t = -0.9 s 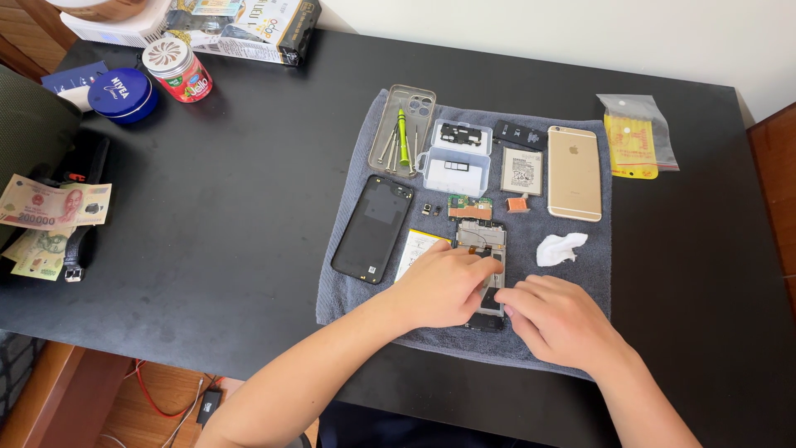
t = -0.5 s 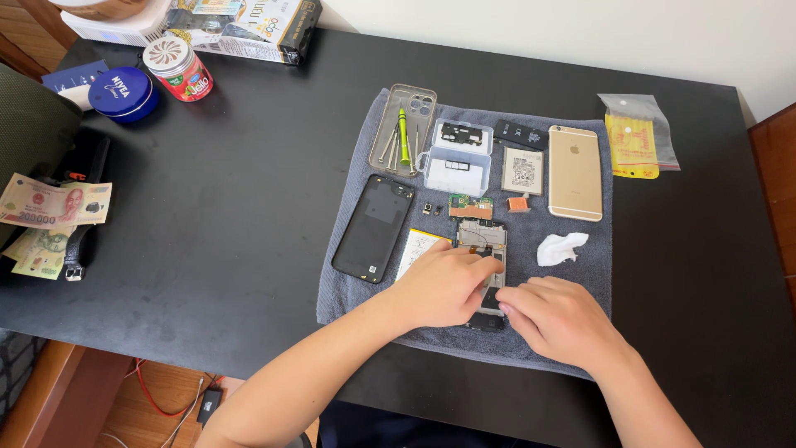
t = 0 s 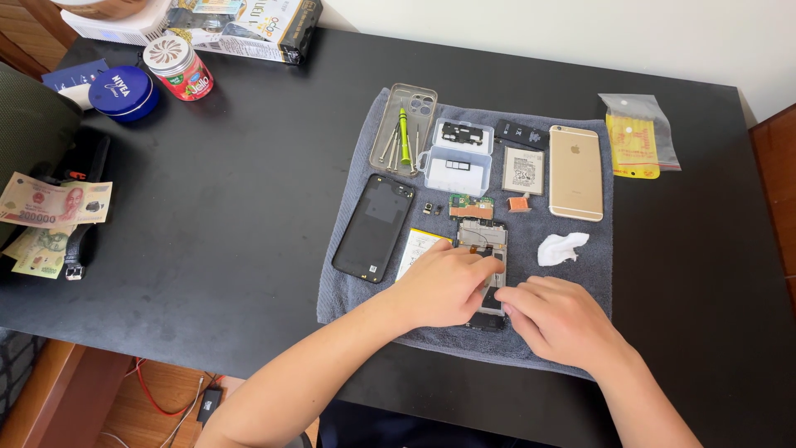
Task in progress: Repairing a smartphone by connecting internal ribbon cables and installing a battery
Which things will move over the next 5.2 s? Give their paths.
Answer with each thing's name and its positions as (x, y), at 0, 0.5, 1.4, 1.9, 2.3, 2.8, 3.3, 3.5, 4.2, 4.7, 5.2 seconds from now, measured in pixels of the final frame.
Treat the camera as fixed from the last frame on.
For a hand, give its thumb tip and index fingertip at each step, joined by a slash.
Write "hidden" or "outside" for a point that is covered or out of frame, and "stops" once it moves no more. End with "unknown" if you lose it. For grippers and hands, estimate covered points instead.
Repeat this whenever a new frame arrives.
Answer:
left hand: (475, 285)/(494, 275) (477, 285)/(493, 277) (465, 274)/(494, 259) (458, 172)/(460, 175) (461, 177)/(460, 178) (456, 171)/(458, 171) (453, 172)/(456, 172) (457, 170)/(452, 181) (449, 167)/(452, 171) (451, 165)/(460, 168) (457, 165)/(466, 166)
right hand: (511, 304)/(505, 303) (511, 306)/(503, 301) (512, 304)/(507, 302) (523, 297)/(516, 298) stops

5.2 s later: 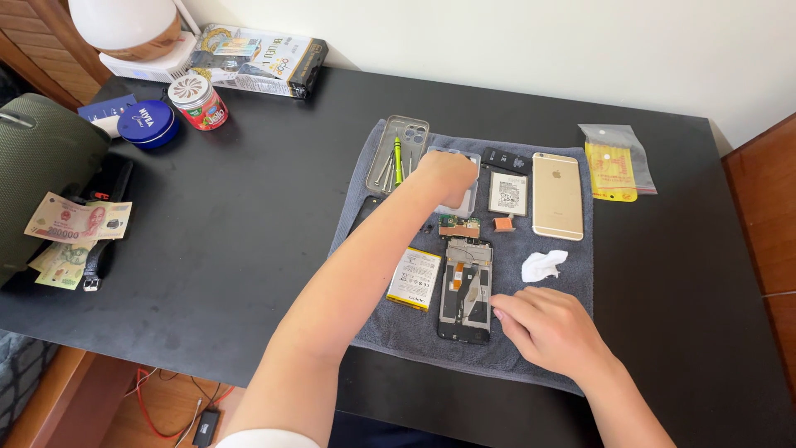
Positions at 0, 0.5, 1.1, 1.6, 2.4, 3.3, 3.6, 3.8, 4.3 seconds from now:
thin silver screwdriver: hidden hidden (506, 300) (506, 300) (510, 302) (502, 308) (486, 312) (475, 312) (472, 312)
left hand: (446, 188)/(455, 189) (444, 237)/(445, 238) (449, 293)/(443, 292) (458, 301)/(452, 297) (466, 300)/(461, 298) (459, 308)/(467, 303) (443, 314)/(466, 300) stops
right hand: (504, 308)/(499, 307) (500, 309)/(494, 307) (502, 298)/(501, 283) (506, 302)/(506, 289) (512, 304)/(512, 292) (494, 310)/(490, 296) (477, 312)/(474, 304) (467, 312)/(467, 316) (469, 311)/(468, 314)

